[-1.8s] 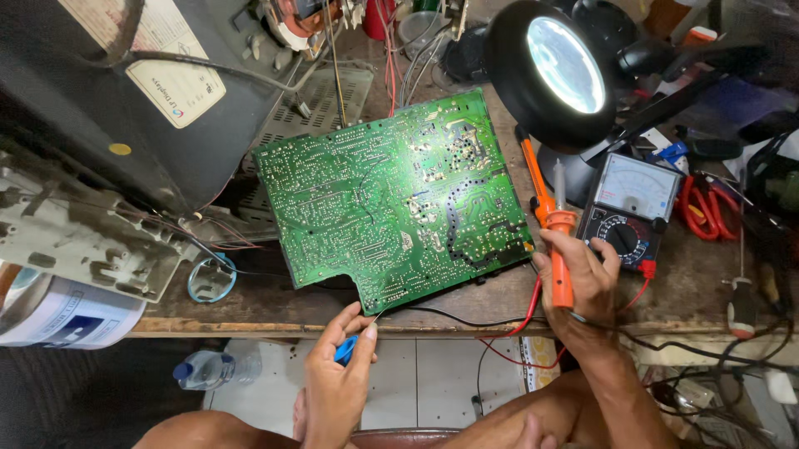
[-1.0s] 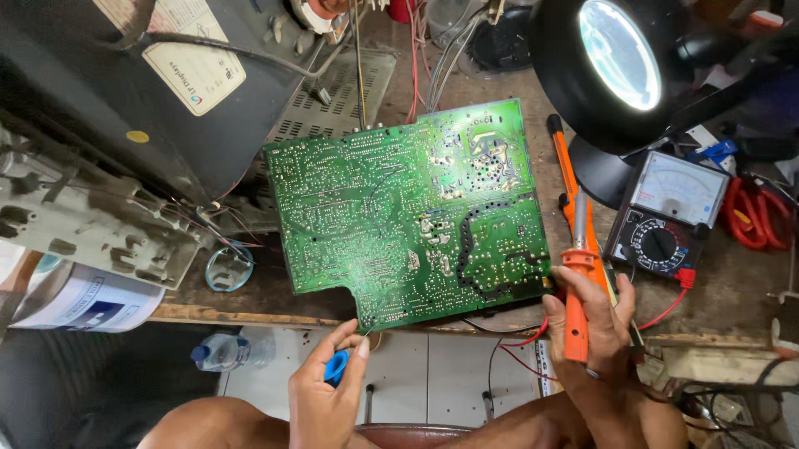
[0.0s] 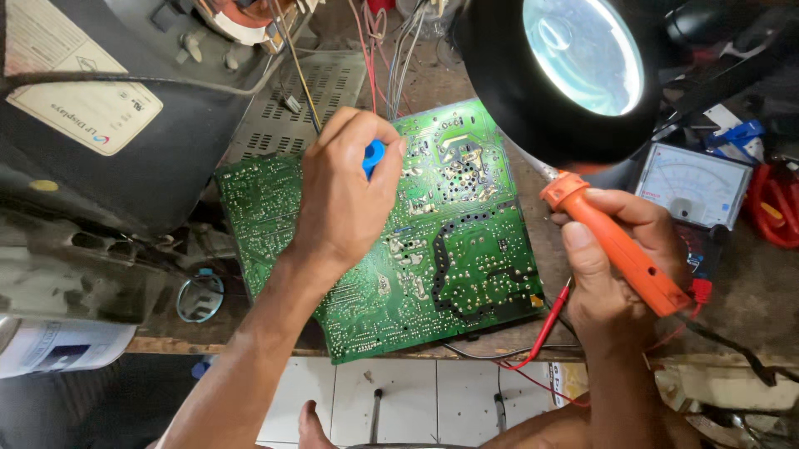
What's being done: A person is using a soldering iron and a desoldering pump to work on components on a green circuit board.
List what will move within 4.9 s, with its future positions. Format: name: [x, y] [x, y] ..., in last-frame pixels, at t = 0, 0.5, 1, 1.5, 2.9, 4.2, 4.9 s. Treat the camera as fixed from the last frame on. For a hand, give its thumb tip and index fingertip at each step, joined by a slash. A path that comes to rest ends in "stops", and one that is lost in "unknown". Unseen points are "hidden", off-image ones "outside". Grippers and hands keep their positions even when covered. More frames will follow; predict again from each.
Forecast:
orange-handled soldering iron: [584, 212] [566, 240] [572, 279] [573, 289] [542, 296] stops
blue spool of solder wire: [372, 157] [384, 162] [406, 221] [408, 245] stops
left hand: [399, 142]/[391, 150] [404, 157]/[402, 160] [425, 208]/[418, 218] [429, 232]/[419, 240] stops
right hand: [574, 229]/[594, 197] [564, 258]/[585, 230] [571, 301]/[592, 275] [579, 304]/[594, 283] [546, 311]/[559, 289] [545, 312]/[556, 291] [551, 312]/[563, 291]

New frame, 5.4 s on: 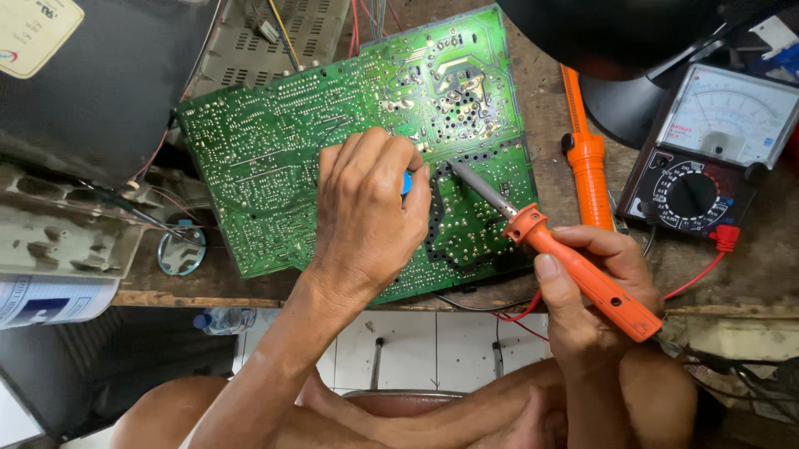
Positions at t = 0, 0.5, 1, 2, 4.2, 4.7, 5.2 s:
blue spool of solder wire: [406, 183] [400, 182] [401, 186] [393, 189] hidden hidden [99, 427]

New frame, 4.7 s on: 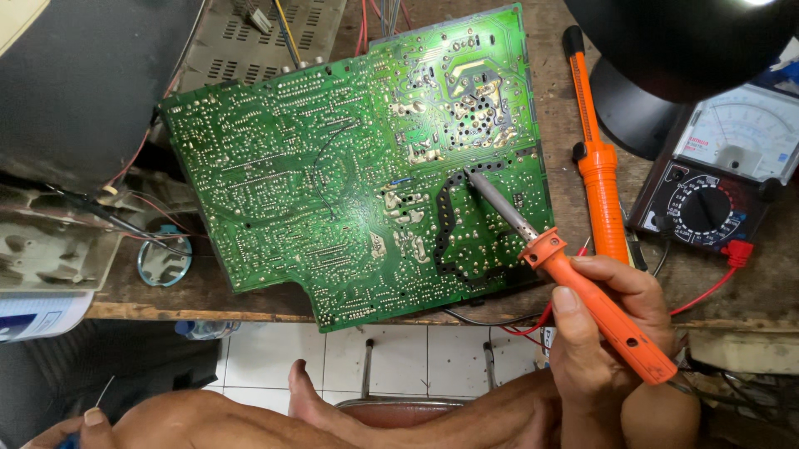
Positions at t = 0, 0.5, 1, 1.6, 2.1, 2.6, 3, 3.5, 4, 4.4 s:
orange-handled soldering iron: [562, 269] [564, 265] [613, 275] [664, 270] [626, 272] [620, 267] [620, 264] [622, 261] [614, 254] [614, 254]
blue spool of solder wire: hidden outside [205, 397] [449, 207] [477, 194] [480, 190] [486, 188] [482, 177] stops
right hand: [567, 293]/[590, 267] [575, 293]/[596, 262] [622, 309]/[643, 272] [669, 307]/[686, 267] [638, 293]/[647, 263] [634, 287]/[640, 260] [635, 286]/[639, 260] [637, 284]/[645, 258] [619, 274]/[632, 247] [619, 275]/[630, 247]

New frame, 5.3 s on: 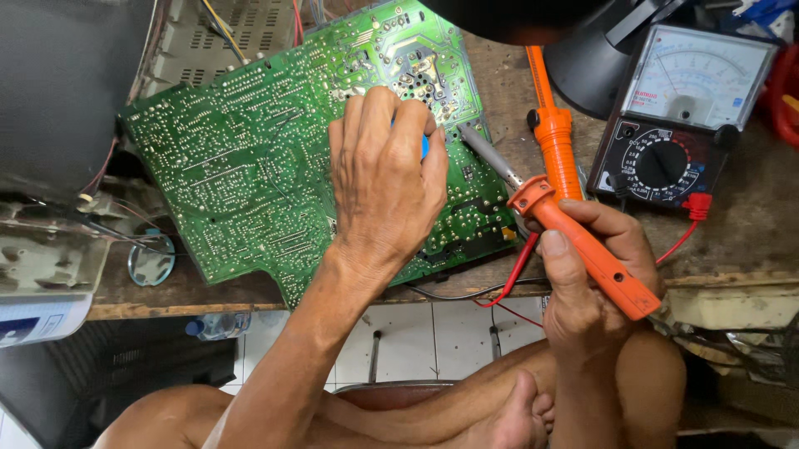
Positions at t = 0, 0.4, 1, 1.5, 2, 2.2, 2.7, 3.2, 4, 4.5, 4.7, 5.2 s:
blue spool of solder wire: [423, 146] [421, 142] [429, 145] [431, 145] [437, 142] [439, 141] [313, 304] [263, 368] [287, 366] stops
left hand: [435, 131]/[422, 138] [433, 125]/[418, 132] [441, 131]/[425, 136] [440, 131]/[424, 136] [443, 130]/[428, 132] [443, 130]/[429, 131] [344, 271]/[334, 284] [291, 341]/[280, 328] [311, 342]/[302, 329] stops
right hand: [555, 239]/[573, 209] [559, 228]/[576, 201] [557, 223]/[571, 201] [551, 229]/[571, 199] [555, 227]/[570, 199] [556, 228]/[570, 198] [558, 232]/[578, 201] [550, 233]/[572, 203] [550, 233]/[575, 200] [557, 233]/[579, 198] [551, 229]/[573, 199] [551, 230]/[573, 199]

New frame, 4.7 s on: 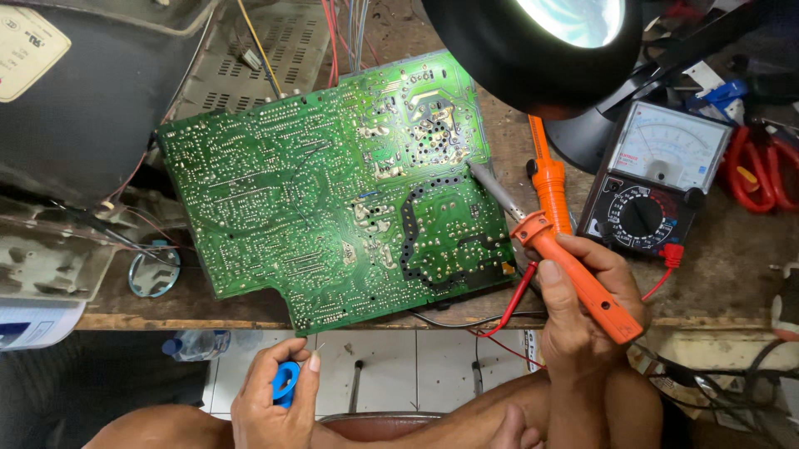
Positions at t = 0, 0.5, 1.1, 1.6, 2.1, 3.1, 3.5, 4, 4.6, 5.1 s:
orange-handled soldering iron: [548, 247] [549, 248] [546, 248] [565, 248] [573, 246] [567, 245] [567, 245] [566, 246] [558, 251] [549, 246]
blue spool of solder wire: [285, 383] [285, 386] [287, 390] [293, 399] [327, 396] [445, 144] [452, 145] [399, 253] [269, 390] [277, 388]
left hand: [313, 360]/[304, 344] [314, 363]/[305, 347] [314, 368]/[306, 352] [324, 373]/[316, 387] [353, 369]/[351, 376] [462, 157]/[457, 164] [469, 158]/[462, 167] [425, 233]/[420, 238] [302, 358]/[299, 361] [309, 358]/[304, 353]
right hand: [550, 267]/[569, 241] [550, 268]/[568, 242] [548, 268]/[567, 243] [565, 272]/[587, 243] [579, 265]/[592, 243] [576, 262]/[586, 242] [575, 263]/[586, 245] [573, 265]/[585, 243] [569, 273]/[581, 246] [558, 268]/[573, 244]

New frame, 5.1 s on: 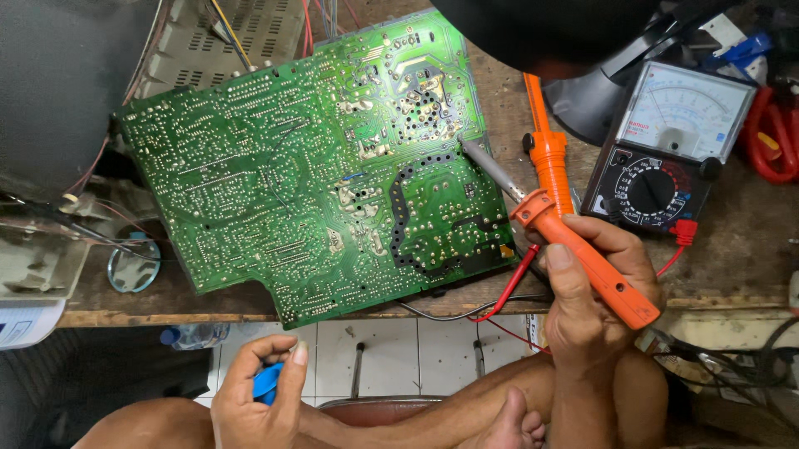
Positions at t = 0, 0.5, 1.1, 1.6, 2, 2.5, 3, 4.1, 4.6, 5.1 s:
orange-handled soldering iron: [551, 227] [568, 219] [604, 252] [590, 283] [558, 293] [546, 286] [753, 261] [602, 286] [582, 219] [604, 226]
blue spool of solder wire: [267, 382] [249, 404] hidden hidden hidden [180, 415] [168, 412] [185, 408] [175, 407] [161, 406]
left hand: [300, 350]/[295, 344] [281, 368]/[278, 364] [498, 392]/[504, 405] unknown
right hand: [560, 250]/[577, 224] [576, 252]/[592, 217] [614, 290]/[629, 250] [615, 319]/[620, 282] [586, 324]/[587, 289] [560, 322]/[584, 281] [748, 312]/[788, 277] [732, 298]/[692, 305] [588, 250]/[621, 212] [622, 254]/[631, 225]

